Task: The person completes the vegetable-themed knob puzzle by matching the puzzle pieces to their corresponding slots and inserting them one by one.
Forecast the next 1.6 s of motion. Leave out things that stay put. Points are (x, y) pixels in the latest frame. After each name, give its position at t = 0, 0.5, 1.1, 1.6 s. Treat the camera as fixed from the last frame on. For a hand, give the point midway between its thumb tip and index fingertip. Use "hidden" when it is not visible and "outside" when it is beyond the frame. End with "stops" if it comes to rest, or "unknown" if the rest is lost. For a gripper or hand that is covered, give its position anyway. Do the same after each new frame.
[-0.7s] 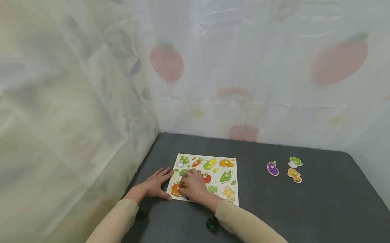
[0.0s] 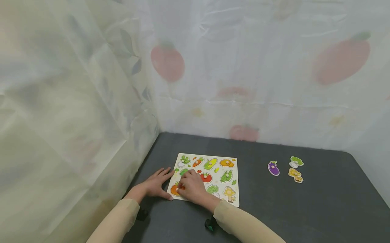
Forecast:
right hand: (173, 191) (173, 191) (173, 190) (196, 168)

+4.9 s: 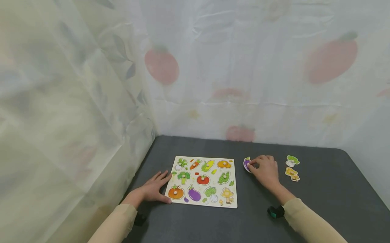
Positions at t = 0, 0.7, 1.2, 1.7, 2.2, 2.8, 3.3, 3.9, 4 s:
purple eggplant puzzle piece: (249, 165) (218, 176) (203, 186) (194, 193) stops
right hand: (246, 166) (213, 177) (198, 188) (190, 194) stops

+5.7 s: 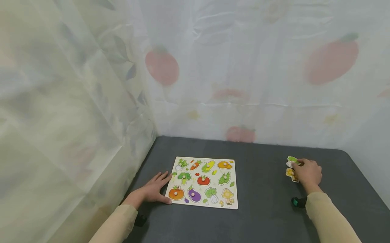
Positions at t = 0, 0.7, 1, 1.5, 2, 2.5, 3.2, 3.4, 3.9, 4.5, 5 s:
green and white cabbage puzzle piece: (292, 162) (292, 162) (292, 162) (292, 161) (292, 161) (281, 156) (233, 174) (225, 183) (213, 195) stops
right hand: (294, 164) (293, 163) (294, 163) (294, 163) (294, 163) (280, 157) (230, 177) (222, 185) (211, 196) stops

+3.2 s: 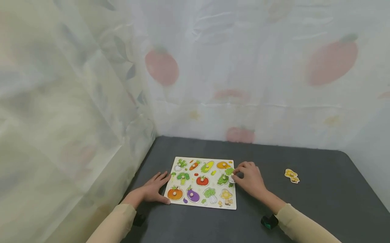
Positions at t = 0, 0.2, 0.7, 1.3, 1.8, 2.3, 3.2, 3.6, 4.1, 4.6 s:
green and white cabbage puzzle piece: (232, 175) (224, 183) (212, 195) stops
right hand: (229, 177) (221, 186) (210, 197) (207, 197) (207, 197) (207, 197) (264, 171) (285, 173) (289, 176) (289, 176)

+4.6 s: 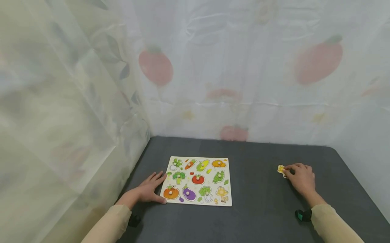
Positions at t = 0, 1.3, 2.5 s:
yellow mushroom puzzle piece: (284, 171) (228, 189) (223, 195)
right hand: (282, 172) (223, 190) (218, 196)

